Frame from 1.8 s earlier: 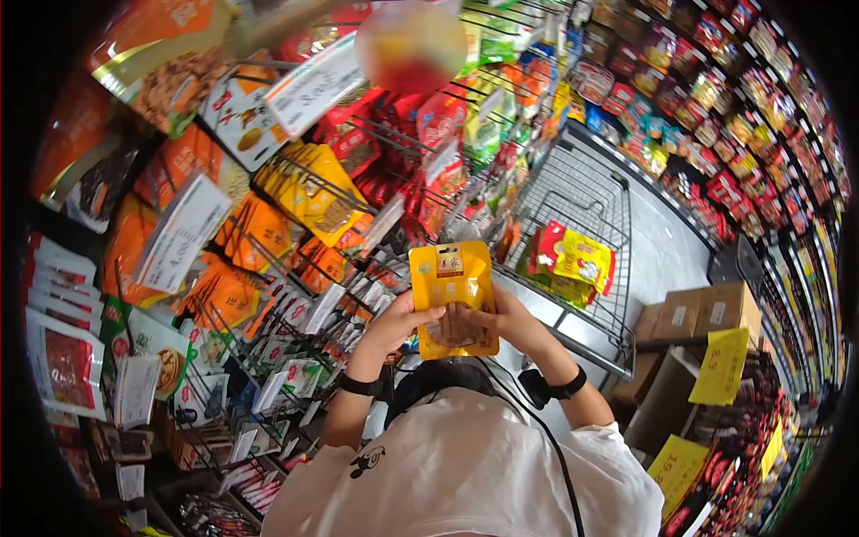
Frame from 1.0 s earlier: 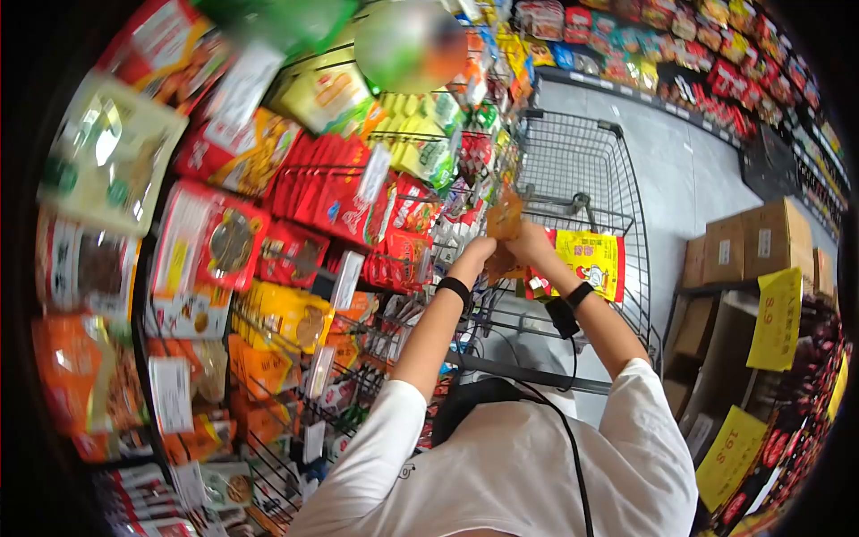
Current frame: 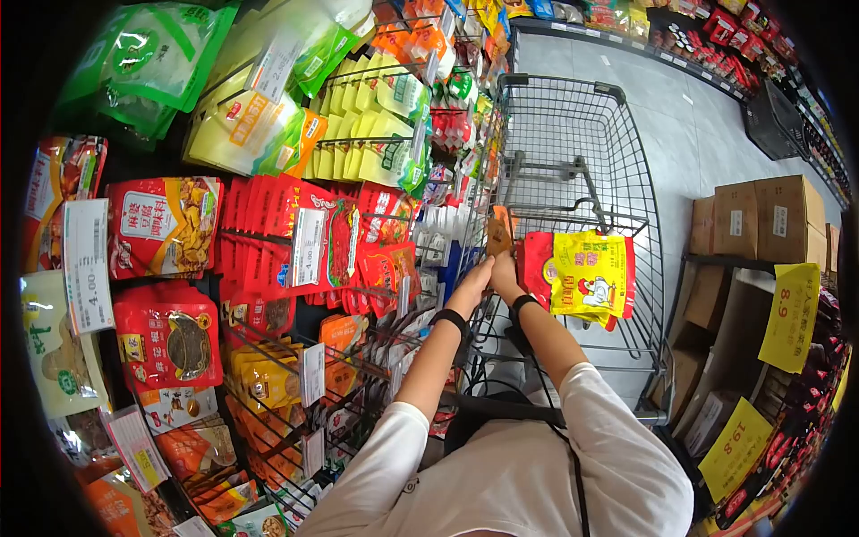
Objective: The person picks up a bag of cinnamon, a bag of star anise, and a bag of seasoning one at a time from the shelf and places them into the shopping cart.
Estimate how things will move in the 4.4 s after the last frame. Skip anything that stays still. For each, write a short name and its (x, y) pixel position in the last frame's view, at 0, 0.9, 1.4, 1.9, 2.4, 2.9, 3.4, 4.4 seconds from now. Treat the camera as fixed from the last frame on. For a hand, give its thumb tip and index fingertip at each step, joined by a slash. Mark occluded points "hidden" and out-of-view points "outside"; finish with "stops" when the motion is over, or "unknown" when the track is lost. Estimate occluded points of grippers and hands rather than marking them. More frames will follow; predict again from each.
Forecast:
yellow cinnamon bag: (498, 235) (485, 275) (486, 245) (498, 241) (499, 238) (491, 223) (496, 225) (499, 225)
left hand: (491, 257)/(499, 262) (408, 334)/(409, 316) (454, 404)/(411, 366) stops
right hand: (487, 258)/(507, 248) (502, 269)/(495, 264) (476, 247)/(477, 247) (488, 269)/(483, 259) (485, 251)/(489, 245) (491, 242)/(495, 238) (485, 250)/(499, 228) (482, 242)/(483, 243)

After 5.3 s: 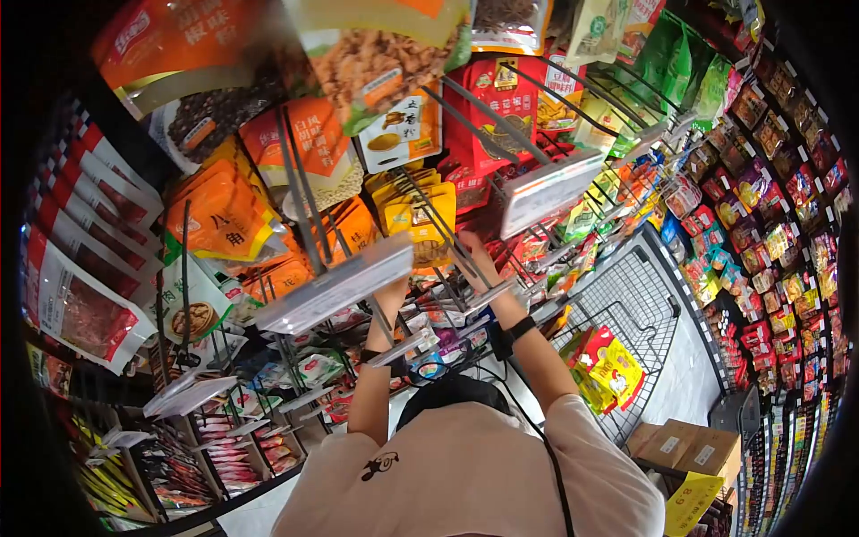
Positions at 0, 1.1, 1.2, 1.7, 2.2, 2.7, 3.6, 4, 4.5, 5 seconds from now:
yellow cinnamon bag: (423, 228) (461, 302) (471, 309) (545, 336) (649, 280) (614, 301) (589, 305) (589, 305) (582, 306) (572, 310)
left hand: (410, 268)/(393, 253) (453, 339)/(440, 298) (460, 351)/(451, 309) (511, 394)/(509, 365) (628, 292)/(629, 288) (597, 321)/(592, 326) (573, 314)/(569, 323) (576, 312)/(574, 320) (598, 275)/(589, 274) (541, 355)/(542, 343)
right hand: (451, 251)/(459, 235) (482, 315)/(476, 299) (490, 319)/(484, 303) (558, 346)/(552, 332) (650, 297)/(647, 298) (610, 312)/(613, 313) (574, 312)/(572, 317) (565, 316)/(574, 316) (574, 311)/(570, 307) (564, 303)/(562, 302)

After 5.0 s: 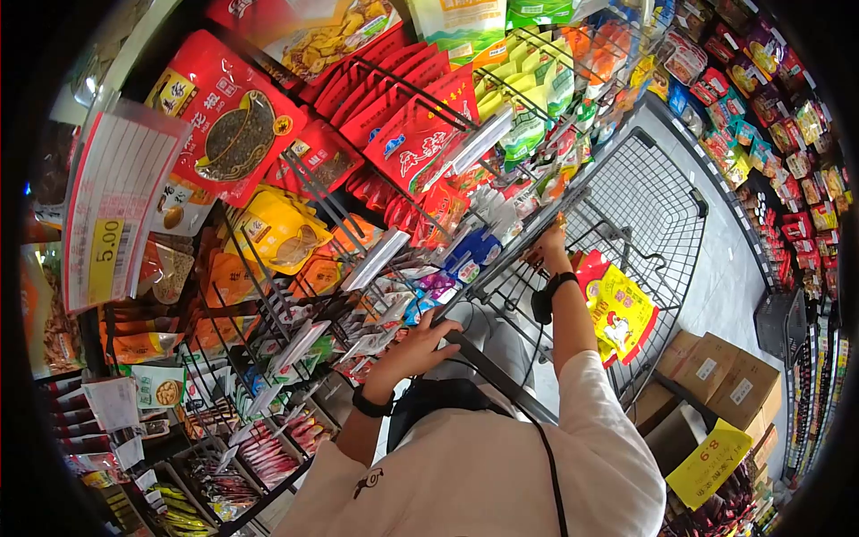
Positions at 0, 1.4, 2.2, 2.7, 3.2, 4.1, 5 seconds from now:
yellow cinnamon bag: (285, 232) (285, 232) (280, 262) (292, 310) (309, 356) (477, 313) (551, 246)
left hand: (457, 349)/(460, 331) (317, 312)/(309, 299) (291, 309)/(278, 293) (304, 355)/(279, 317) (317, 399)/(321, 361) (451, 356)/(460, 331) (542, 251)/(546, 260)
right hand: (539, 227)/(538, 224) (349, 267)/(349, 245) (268, 290)/(272, 267) (300, 324)/(301, 292) (318, 371)/(315, 337) (500, 341)/(497, 317) (522, 257)/(525, 254)

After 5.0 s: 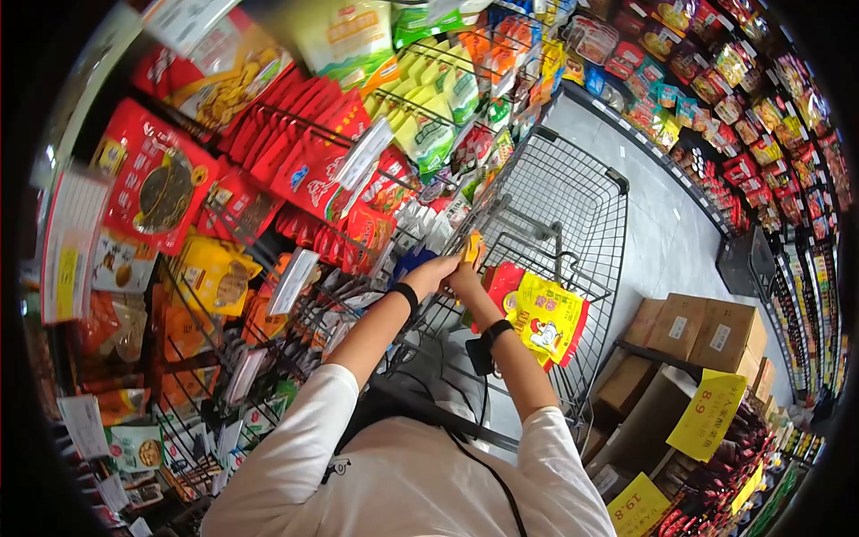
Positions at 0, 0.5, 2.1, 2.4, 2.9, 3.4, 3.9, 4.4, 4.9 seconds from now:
yellow cinnamon bag: (472, 252) (482, 242) (468, 240) (440, 274) stops
wire shopping cart: (533, 279) (533, 279) (533, 279) (526, 254) (539, 255) (560, 234) (593, 202) (597, 182) (595, 179)
left hand: (462, 259)/(469, 267) (491, 258)/(478, 272) (434, 318)/(432, 302) (396, 389)/(401, 366) (408, 389)/(407, 353) (437, 343)/(444, 302) (495, 250)/(501, 217) (402, 253)/(393, 237) (309, 233)/(286, 231)
right hand: (448, 269)/(451, 266) (454, 268)/(467, 264) (450, 269)/(447, 262) (432, 303)/(427, 295) (509, 421)/(519, 415) (543, 379)/(547, 381) (597, 302)/(606, 300) (615, 258)/(619, 254) (499, 209)/(501, 190)

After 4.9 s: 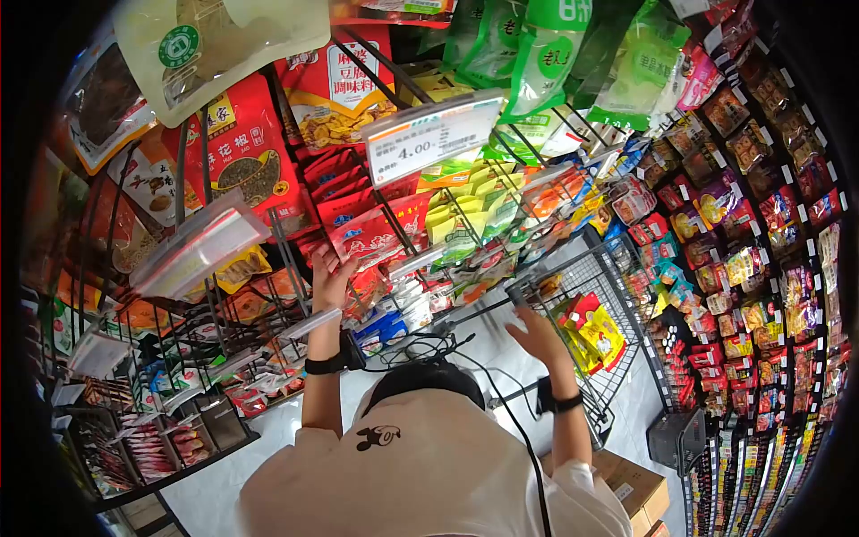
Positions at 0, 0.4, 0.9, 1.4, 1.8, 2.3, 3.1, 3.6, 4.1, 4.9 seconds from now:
red seasoning bag: (383, 231) (381, 241) (382, 241) (379, 242) (387, 260) (389, 281) (421, 307) (465, 315) (588, 289) (601, 284)
left hand: (352, 260)/(331, 244) (335, 274)/(331, 264) (233, 303)/(231, 292) (352, 272)/(339, 252) (369, 287)/(359, 266) (380, 304)/(371, 274) (390, 343)/(397, 324) (423, 335)/(430, 326) (561, 292)/(559, 289) (607, 276)/(605, 282)
right hand: (509, 326)/(516, 311) (423, 242)/(429, 222) (407, 248)/(405, 234) (403, 252)/(404, 242) (417, 269)/(412, 264) (414, 286)/(406, 280) (452, 327)/(445, 319) (497, 335)/(492, 342) (611, 321)/(600, 311) (603, 289)/(602, 286)

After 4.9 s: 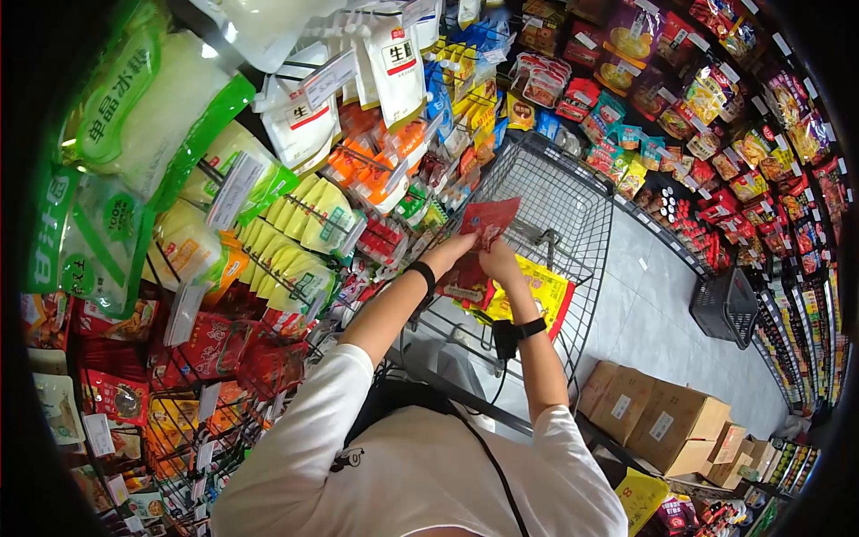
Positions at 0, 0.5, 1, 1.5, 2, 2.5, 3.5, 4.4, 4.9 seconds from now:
red seasoning bag: (479, 246) (467, 236) (471, 232) (470, 234) (470, 234) (460, 241) stops
red seasoning bag: (208, 346) (208, 346) (208, 346) (208, 346) (208, 346) (208, 346) (208, 346) (222, 359) (214, 367)
left hand: (480, 233)/(488, 237) (466, 237)/(472, 241) (463, 239)/(467, 245) (463, 243)/(467, 251) (458, 222)/(464, 227) (315, 356)/(323, 333) (220, 395)/(216, 381) (219, 385)/(218, 375) (202, 387)/(213, 378)
right hand: (483, 251)/(486, 243) (453, 245)/(470, 241) (461, 243)/(469, 241) (451, 248)/(466, 250) (468, 231)/(469, 225) (577, 254)/(572, 244) (237, 368)/(226, 360) (235, 354)/(232, 328) (225, 363)/(229, 332)

